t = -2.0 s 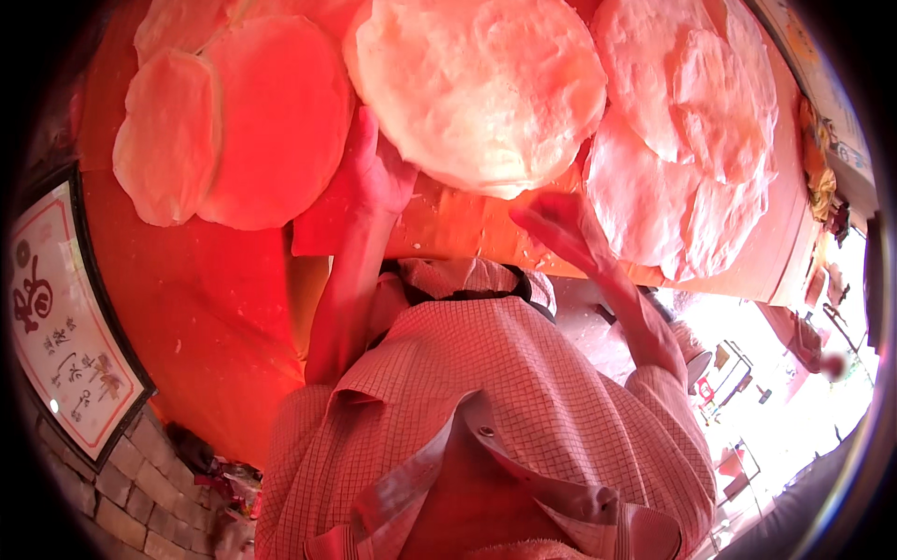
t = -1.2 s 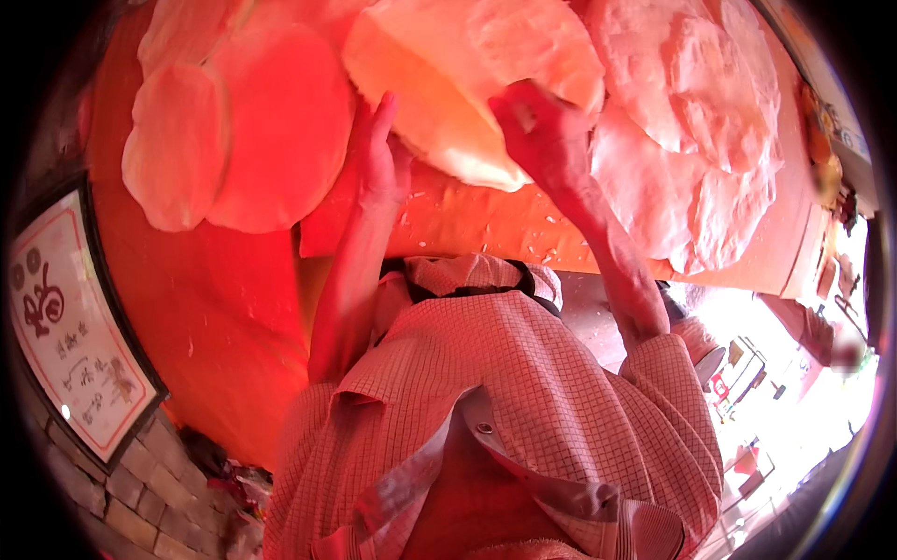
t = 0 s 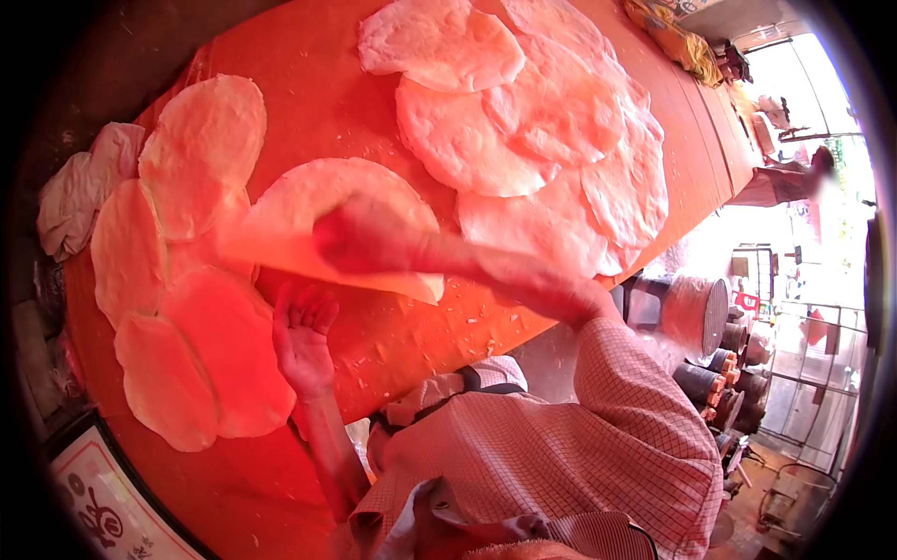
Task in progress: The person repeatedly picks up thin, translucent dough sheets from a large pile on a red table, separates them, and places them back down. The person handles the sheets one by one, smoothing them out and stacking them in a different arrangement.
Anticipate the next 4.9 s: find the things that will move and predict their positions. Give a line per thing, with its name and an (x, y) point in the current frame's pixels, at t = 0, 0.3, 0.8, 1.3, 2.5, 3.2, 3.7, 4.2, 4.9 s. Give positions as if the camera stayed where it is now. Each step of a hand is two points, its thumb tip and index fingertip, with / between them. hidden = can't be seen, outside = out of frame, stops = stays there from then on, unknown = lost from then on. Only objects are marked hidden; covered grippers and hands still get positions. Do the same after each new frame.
thin round dough sheet: (336, 224) (382, 66) (454, 76) stops
thin round dough sheet: (203, 151) (203, 151) (203, 151) (198, 192) (308, 310) (322, 297) (336, 255) (468, 158) (482, 210)
thin round dough sheet: hidden hidden hidden hidden hidden hidden (337, 317) (334, 283) (338, 270)
left hand: (269, 331)/(282, 295) (280, 341)/(292, 310) (309, 346)/(318, 325) (319, 371)/(327, 351) (299, 327)/(305, 301) (314, 315)/(303, 292) (295, 338)/(285, 321) (286, 370)/(286, 349) (292, 360)/(284, 344)
right hand: (322, 249)/(316, 245) outside/(462, 1) (349, 157)/(350, 152) (242, 144)/(241, 152) (400, 315)/(419, 306) (344, 313)/(344, 291) (341, 281)/(342, 276) (546, 143)/(561, 132) (325, 311)/(328, 303)

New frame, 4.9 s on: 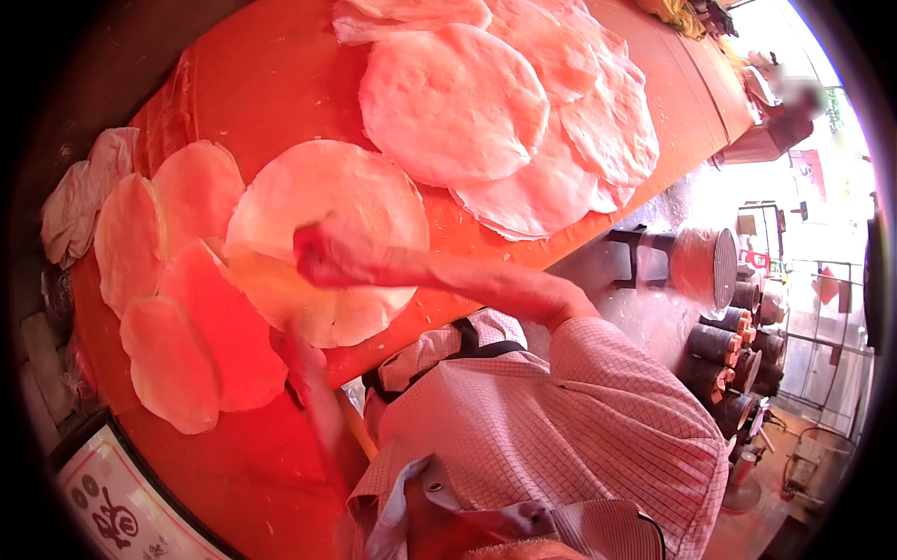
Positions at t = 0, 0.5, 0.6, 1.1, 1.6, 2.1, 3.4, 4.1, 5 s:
thin round dough sheet: (329, 217) (419, 63) (401, 74) (401, 74) (401, 74) (401, 74) (401, 74) (401, 74) hidden
thin round dough sheet: (329, 311) (328, 247) (320, 252) (317, 183) (376, 17) (376, 17) hidden hidden hidden
thin round dough sheet: (231, 333) (231, 333) (231, 333) (231, 333) (231, 333) (231, 333) (296, 313) (305, 302) (450, 180)
thin round dough sheet: hidden hidden hidden hidden hidden hidden hidden (333, 361) (315, 299)
left hand: (289, 315)/(283, 301) (288, 321)/(281, 303) (287, 318)/(281, 298) (272, 306)/(277, 280) (292, 343)/(297, 328) (331, 358)/(343, 345) (266, 378)/(274, 342) (291, 365)/(286, 346) (273, 379)/(278, 361)
right hand: (315, 253)/(318, 246) (499, 12)/(509, 9) (457, 42)/(473, 33) (304, 159)/(289, 148) (429, 30)/(433, 23) (278, 268)/(278, 272) (332, 374)/(317, 347) (331, 352)/(334, 346) (536, 187)/(552, 178)

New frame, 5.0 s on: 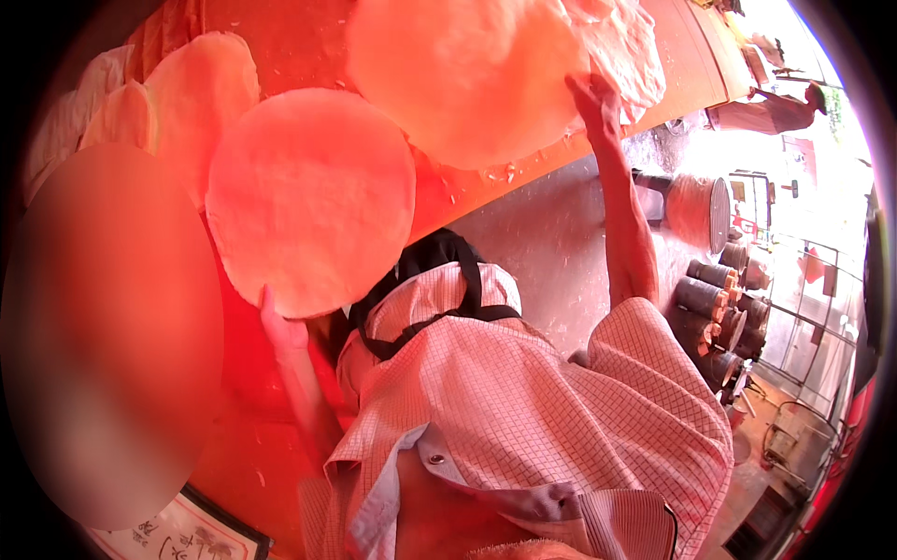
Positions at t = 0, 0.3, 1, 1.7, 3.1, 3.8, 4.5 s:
thin round dough sheet: (469, 73) (521, 111) stops
thin round dough sheet: (311, 202) (299, 201) (339, 45) stops
thin round dough sheet: (203, 98) (203, 98) (203, 98) (196, 125) (281, 138) (258, 59) (336, 18)
thin round dough sheet: hidden hidden hidden hidden hidden (273, 205) (250, 159)
left hand: (263, 286)/(269, 269) (245, 296)/(256, 264) (244, 271)/(260, 244) (270, 288)/(281, 272) (254, 206)/(252, 188) (247, 273)/(249, 255) (242, 246)/(239, 229)
right hand: (561, 77)/(574, 75) (383, 198)/(384, 156) outside (232, 98)/(239, 108) (294, 187)/(301, 182) (273, 21)/(286, 16) (274, 230)/(272, 222)

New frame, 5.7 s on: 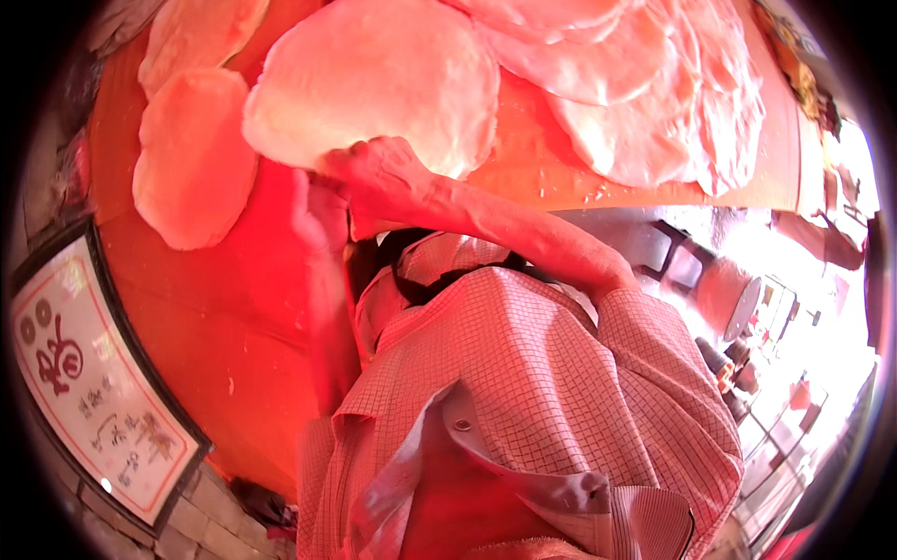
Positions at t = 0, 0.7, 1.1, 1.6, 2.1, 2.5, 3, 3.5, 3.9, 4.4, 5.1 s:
thin round dough sheet: (371, 87) (434, 97) stops
thin round dough sheet: (195, 157) (195, 157) (195, 157) (215, 141) (294, 168) (368, 129) (361, 100) (369, 95) (377, 95) outside outside
thin round dough sheet: hidden hidden hidden hidden hidden hidden hidden (336, 180) (359, 148) (379, 123) (365, 108)
left hand: (298, 169)/(324, 144) (241, 215)/(239, 208) (254, 249)/(256, 241) (266, 257)/(283, 238) (248, 235)/(259, 202) (276, 198)/(297, 163) (296, 169)/(315, 133) (304, 171)/(311, 147) (314, 201)/(321, 185) (314, 205)/(319, 194) (282, 220)/(294, 189)
right hand: (351, 184)/(344, 160) (590, 102)/(607, 84) (266, 134)/(266, 120) (238, 148)/(243, 145) (364, 115)/(366, 99) (481, 70)/(493, 45) (391, 165)/(392, 148) (391, 144)/(390, 131) (365, 183)/(373, 175) outside outside

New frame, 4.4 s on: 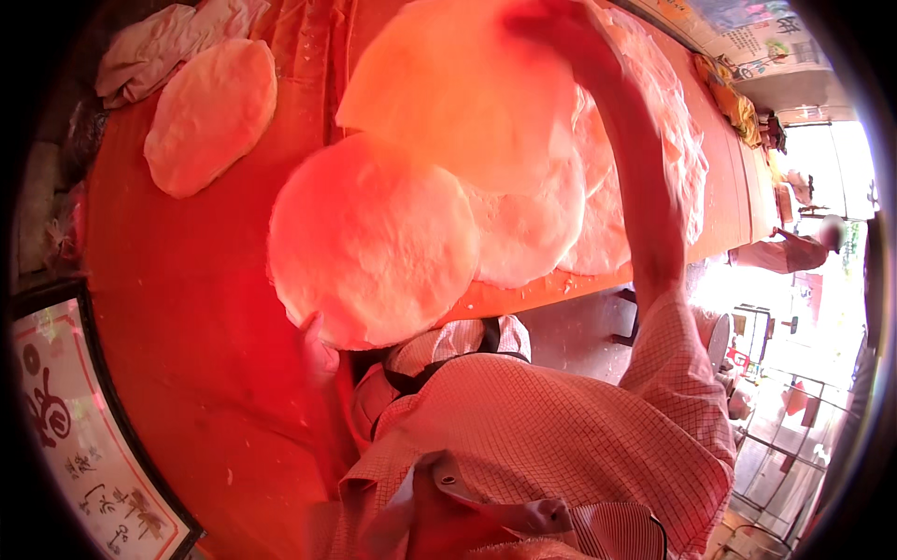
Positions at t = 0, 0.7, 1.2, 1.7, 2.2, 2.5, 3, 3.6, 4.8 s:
thin round dough sheet: (462, 87) (475, 2) hidden hidden hidden hidden hidden hidden hidden
thin round dough sheet: (373, 241) (372, 235) (361, 232) (352, 247) (351, 252) (350, 231) (429, 82) (432, 52) hidden
thin round dough sheet: hidden hidden hidden hidden hidden hidden (348, 250) (351, 205) (439, 109)
thin round dough sheet: (210, 115) (210, 115) (210, 115) (210, 115) (210, 115) (210, 115) (210, 115) (210, 115) (208, 133)
left hand: (313, 314)/(316, 303) (295, 329)/(305, 301) (307, 302)/(306, 283) (283, 297)/(310, 267) (296, 291)/(312, 265) (311, 304)/(315, 286) (292, 324)/(289, 305) (264, 290)/(302, 252) (193, 172)/(206, 171)
right hand: (510, 33)/(502, 9) (483, 97)/(492, 75) (363, 297)/(352, 270) (365, 322)/(354, 279) (364, 306)/(354, 268) (370, 270)/(372, 267) (495, 17)/(492, 26) (355, 306)/(338, 262) (502, 172)/(505, 156)

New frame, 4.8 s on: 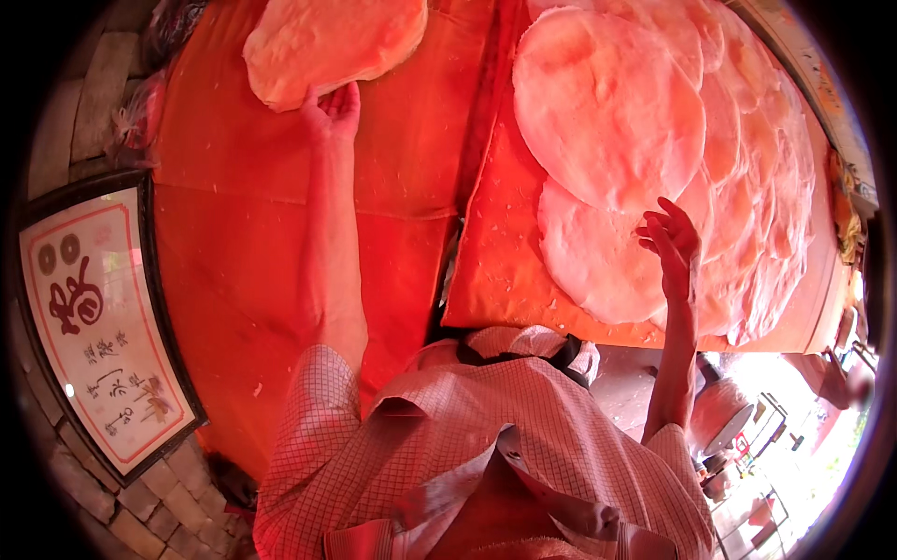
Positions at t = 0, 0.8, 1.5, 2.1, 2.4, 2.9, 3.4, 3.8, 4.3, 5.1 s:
thin round dough sheet: (334, 42) (351, 95) (372, 214) (381, 177) (471, 49) outside stops
thin round dough sheet: hidden hidden hidden (363, 261) (385, 206) (374, 202) (385, 196) (368, 168) (587, 136) (587, 136)
thin round dough sheet: hidden hidden hidden hidden hidden hidden hidden (357, 257) (368, 226) (426, 277)
left hand: (308, 83)/(324, 83) (302, 170)/(299, 150) (346, 271)/(348, 252) (336, 284)/(345, 272) (341, 293)/(347, 276) (320, 296)/(330, 262) (329, 274)/(339, 253) (322, 298)/(324, 278) (309, 300)/(313, 277) (359, 322)/(364, 269)
right hand: (653, 219)/(658, 199) (597, 218)/(600, 193) (394, 267)/(399, 253) (380, 233)/(386, 223) (566, 5)/(562, 7) (425, 225)/(429, 191) (362, 286)/(362, 281) (416, 199)/(412, 198) (584, 179)/(608, 162) (412, 325)/(404, 315)

